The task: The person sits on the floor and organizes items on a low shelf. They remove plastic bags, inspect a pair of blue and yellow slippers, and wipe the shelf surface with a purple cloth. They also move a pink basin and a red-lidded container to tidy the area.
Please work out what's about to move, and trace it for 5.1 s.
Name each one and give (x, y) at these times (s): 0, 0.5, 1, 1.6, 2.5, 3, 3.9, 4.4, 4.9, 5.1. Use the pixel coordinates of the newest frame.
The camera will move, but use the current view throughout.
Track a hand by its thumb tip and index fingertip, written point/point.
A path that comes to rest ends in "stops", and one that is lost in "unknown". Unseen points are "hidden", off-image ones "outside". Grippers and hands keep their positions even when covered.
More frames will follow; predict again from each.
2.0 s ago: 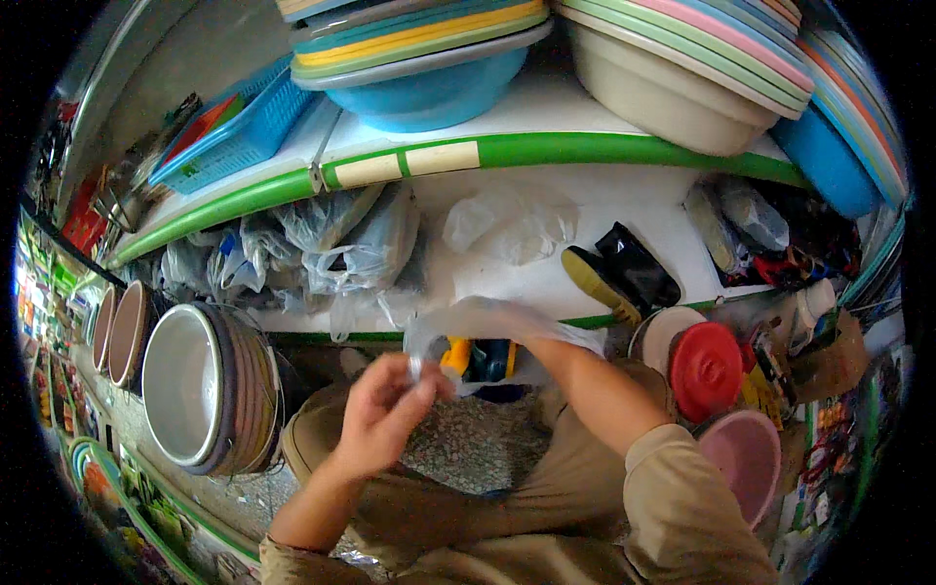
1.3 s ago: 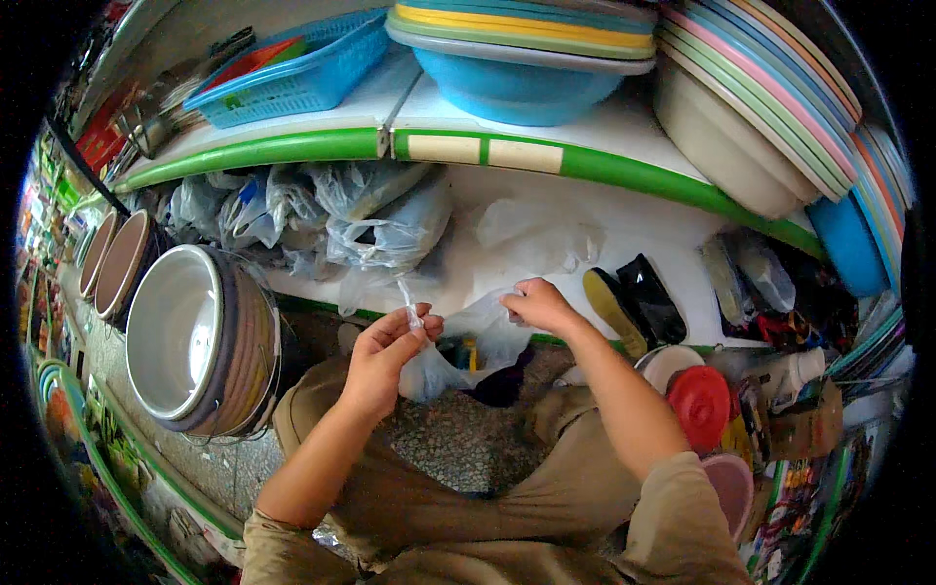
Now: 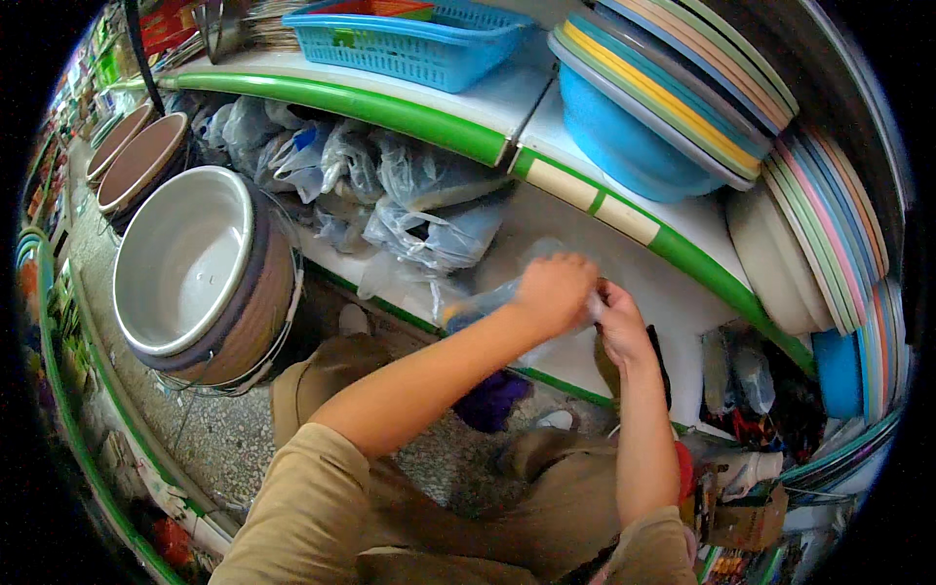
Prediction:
translucent plastic bag: (497, 304) (525, 332) (529, 332) (523, 335) (526, 341) (534, 358) (510, 279) (428, 235) (321, 120) hidden
pair of blue and yellow shoes: (471, 312) (520, 346) (523, 350) (521, 351) (518, 366) (533, 365) (518, 303) (442, 236) (329, 119) hidden
left hand: (582, 305)/(585, 281) (497, 316)/(480, 320) (522, 282)/(517, 304) (513, 278)/(503, 311) (528, 343)/(510, 333) (535, 372)/(524, 326) (504, 265)/(498, 266) (426, 248)/(434, 238) (313, 95)/(328, 93) (326, 81)/(312, 76)
right hand: (584, 297)/(581, 285) (577, 297)/(574, 315) (567, 297)/(555, 313) (557, 307)/(540, 323) (555, 335)/(561, 334) (537, 316)/(535, 321) (540, 302)/(513, 298) (480, 263)/(486, 236) (492, 315)/(503, 285) (513, 325)/(519, 305)

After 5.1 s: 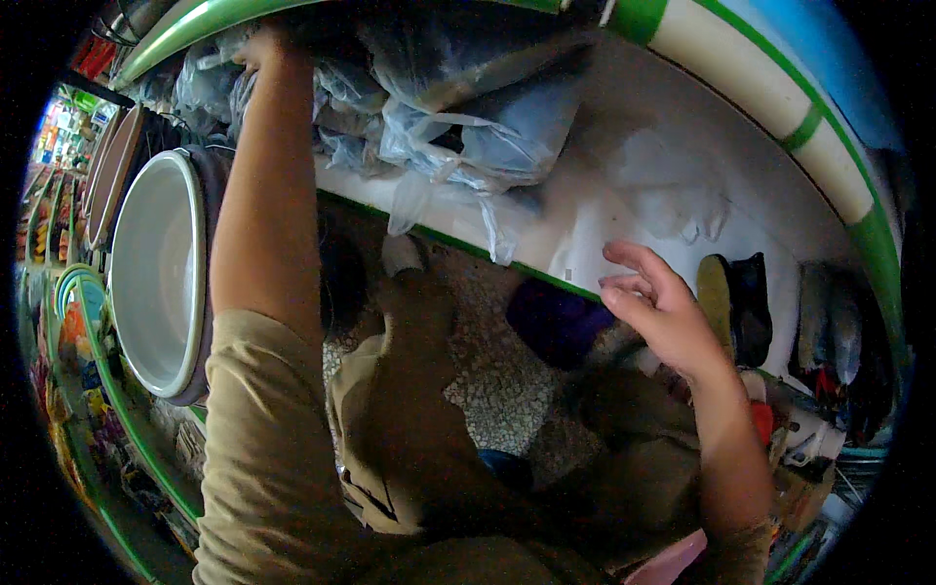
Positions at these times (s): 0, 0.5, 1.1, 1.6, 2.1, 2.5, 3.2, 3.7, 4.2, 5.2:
white translucent plastic bag: (665, 186) (665, 186) (665, 186) (665, 186) (665, 186) (665, 186) (698, 259) (816, 324) stops
black rubber boot with yellow sole: (717, 303) (717, 303) (717, 303) (717, 303) (717, 303) (717, 303) (717, 303) (718, 307) (729, 281) (577, 280)
left hand: outside (284, 57)/(268, 42) (474, 144)/(473, 106) (600, 188)/(598, 151) (608, 204)/(615, 172) (676, 214)/(681, 171) (690, 143)/(691, 115) (624, 336)/(656, 293) (704, 358)/(693, 312) (572, 262)/(572, 266)
right hand: (605, 298)/(613, 251) (610, 327)/(613, 288) (641, 356)/(654, 336) (628, 376)/(638, 359) (648, 346)/(658, 324) (655, 348)/(669, 324) (781, 268)/(780, 264) (722, 340)/(746, 322) (731, 329)/(747, 322) (754, 336)/(772, 332)

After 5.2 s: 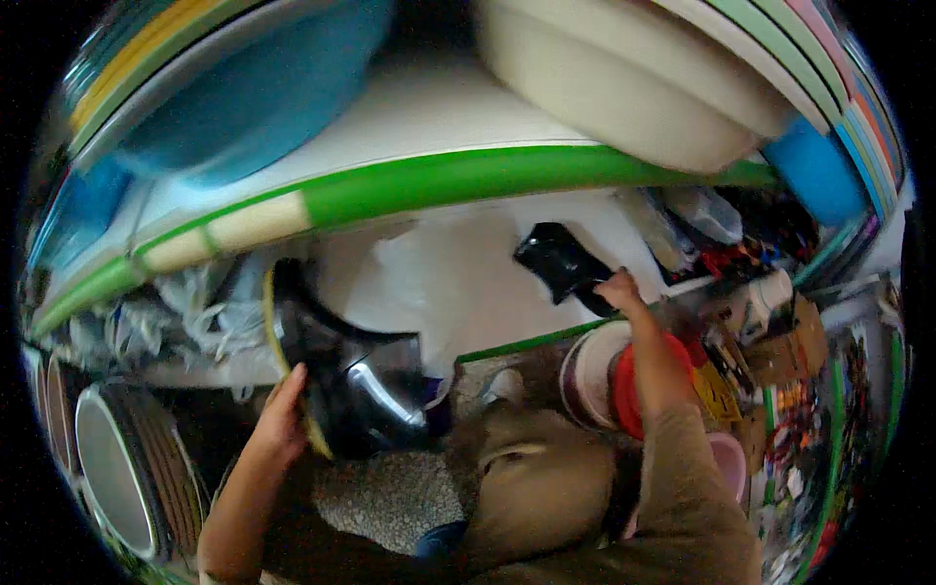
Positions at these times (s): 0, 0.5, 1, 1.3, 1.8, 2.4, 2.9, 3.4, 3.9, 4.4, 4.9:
black rubber boot with yellow sole: (344, 373) (329, 369) (233, 367) (227, 399) (210, 361) (243, 409) (218, 376) (251, 395) (206, 400) (234, 430) (307, 410)
black rubber boot with yellow sole: (566, 266) (448, 297) (270, 365) (365, 306) (189, 431) (313, 419) (247, 446) (264, 426) (235, 433) (250, 448) (341, 424)
left hand: (296, 369)/(317, 368) (301, 356)/(326, 349) (256, 351)/(258, 347) (202, 382)/(247, 362) (251, 369)/(280, 344) (224, 381)/(269, 363) (256, 385)/(278, 358) (244, 381)/(273, 359) (245, 425)/(276, 371) (240, 417)/(274, 393) (307, 396)/(333, 381)
right hand: (589, 291)/(611, 272) (510, 335)/(530, 288) (349, 398)/(359, 338) (430, 355)/(458, 295) (297, 470)/(296, 401) (334, 419)/(361, 336) (268, 431)/(286, 356) (277, 414)/(298, 332) (244, 397)/(267, 334) (278, 442)/(287, 374) (363, 414)/(351, 383)

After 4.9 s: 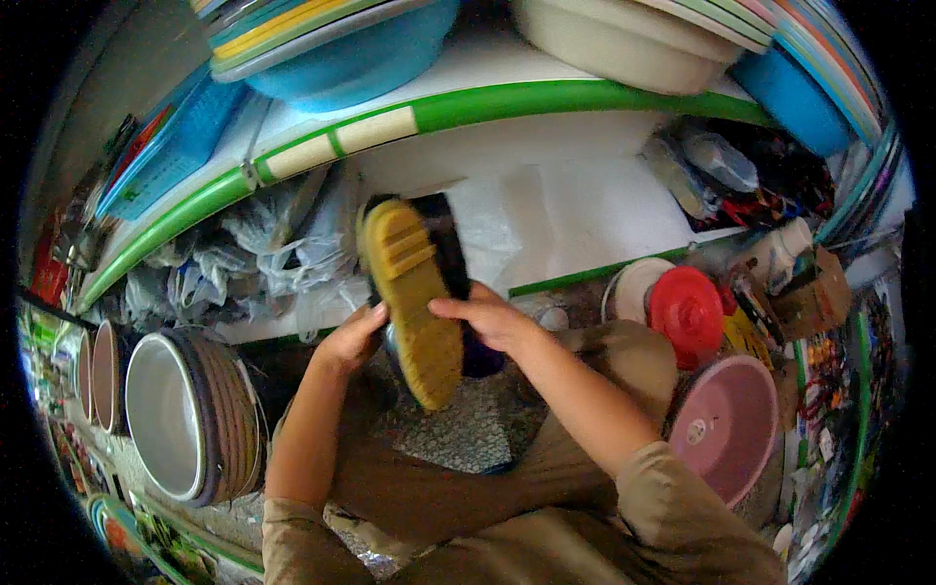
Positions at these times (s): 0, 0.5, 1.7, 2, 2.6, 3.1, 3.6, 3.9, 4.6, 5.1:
white translucent plastic bag: (483, 234) (483, 234) (441, 260) (405, 229) (400, 256) (383, 291) (385, 329) (406, 241) (391, 243) (394, 257)
black rubber boot with yellow sole: (383, 307) (430, 312) (452, 296) (429, 343) (397, 336) (437, 325) (407, 362) (330, 395) (387, 370) (375, 387)
black rubber boot with yellow sole: (418, 297) (463, 277) (483, 267) (459, 323) (411, 398) (468, 304) (455, 340) (404, 405) (423, 349) (416, 367)
left hand: (382, 299)/(402, 298) (420, 267)/(436, 266) (416, 323)/(403, 317) (380, 264)/(385, 264) (360, 263)/(363, 261) (321, 227)/(323, 230) (351, 195)/(358, 198) (340, 198)/(348, 181) (339, 231)/(346, 225) (362, 234)/(361, 231)
right hand: (433, 304)/(421, 288) (471, 275)/(471, 269) (493, 274)/(492, 260) (463, 327)/(466, 305) (430, 386)/(433, 341) (476, 306)/(473, 284) (447, 360)/(428, 342) (425, 412)/(389, 376) (440, 345)/(419, 333) (430, 356)/(415, 350)

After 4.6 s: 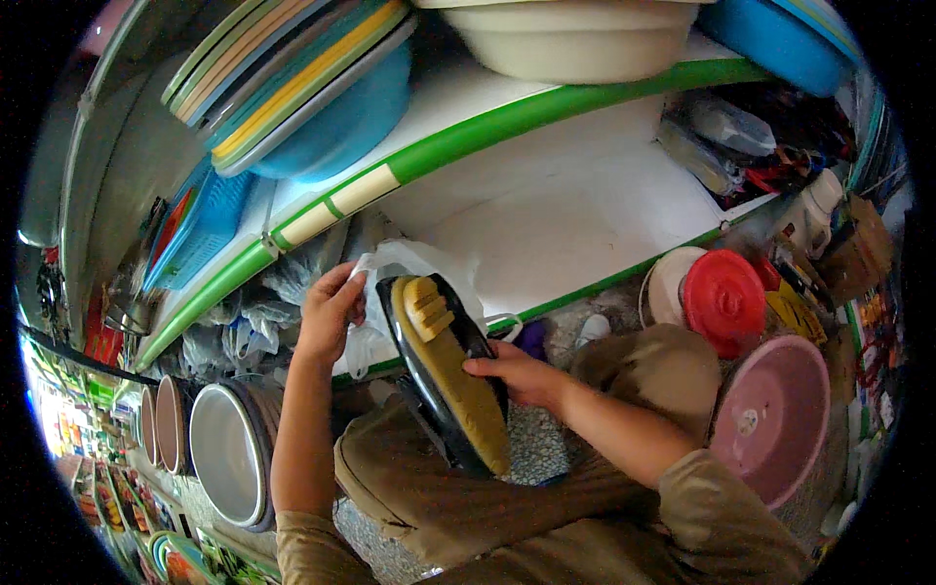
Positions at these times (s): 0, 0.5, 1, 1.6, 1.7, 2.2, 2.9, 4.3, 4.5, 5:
white translucent plastic bag: (417, 278) (419, 291) (430, 287) (428, 296) (430, 292) (393, 290) (389, 268) (349, 332) (332, 354) hidden
black rubber boot with yellow sole: (421, 395) (416, 411) (429, 416) (403, 446) (406, 449) (421, 412) (416, 416) (384, 341) (375, 338) (423, 316)
black rubber boot with yellow sole: (453, 373) (453, 389) (470, 385) (456, 407) (458, 409) (470, 374) (462, 381) (451, 319) (448, 301) (485, 273)
left hand: (361, 276)/(369, 269) (382, 276)/(383, 272) (382, 279)/(388, 280) (410, 292)/(402, 287) (416, 291)/(409, 285) (373, 280)/(366, 274) (406, 289)/(418, 282) (393, 331)/(406, 304) (393, 309)/(425, 293) (421, 313)/(416, 294)
right hand: (466, 368)/(451, 358) (463, 378)/(453, 374) (464, 372)/(450, 371) (456, 375)/(438, 393) (456, 391)/(443, 403) (480, 360)/(476, 370) (478, 368)/(466, 367) (464, 308)/(448, 315) (457, 277)/(447, 288) (472, 270)/(491, 258)

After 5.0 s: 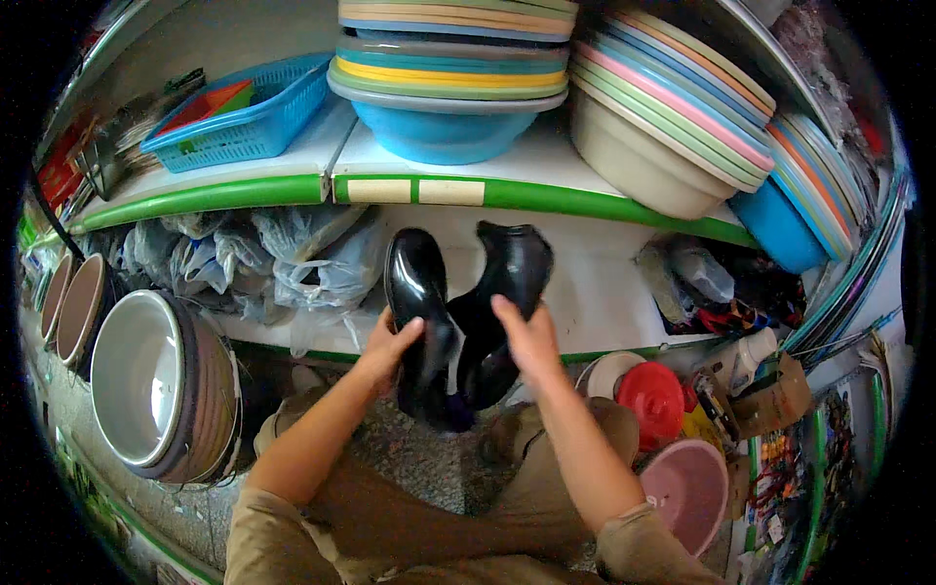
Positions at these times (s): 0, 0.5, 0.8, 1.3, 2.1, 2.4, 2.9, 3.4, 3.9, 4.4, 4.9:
white translucent plastic bag: hidden hidden hidden hidden hidden (385, 309) (385, 350) (413, 286) (420, 309) (436, 308) (420, 299)
black rubber boot with yellow sole: (421, 325) (413, 332) (423, 337) (440, 345) (436, 342) (442, 341) (473, 392) (492, 361) (505, 350) (521, 349) (476, 378)
black rubber boot with yellow sole: (502, 310) (503, 306) (457, 299) (483, 285) (470, 280) (489, 278) (478, 305) (522, 316) (538, 305) (549, 304) (506, 333)
left hand: (428, 321)/(417, 302) (418, 311)/(414, 311) (432, 326)/(406, 317) (416, 314)/(422, 320) (421, 323)/(420, 307) (377, 283)/(404, 295) (400, 271)/(397, 284) (363, 236)/(367, 246) (373, 346)/(361, 329) (428, 352)/(424, 350) (467, 262)/(459, 262)
right hand: (498, 303)/(507, 300) (490, 298)/(504, 296) (442, 342)/(454, 314) (488, 345)/(479, 324) (473, 344)/(466, 334) (481, 344)/(477, 330) (517, 367)/(506, 346) (520, 357)/(527, 337) (542, 345)/(551, 328) (549, 350)/(560, 334) (510, 376)/(521, 351)

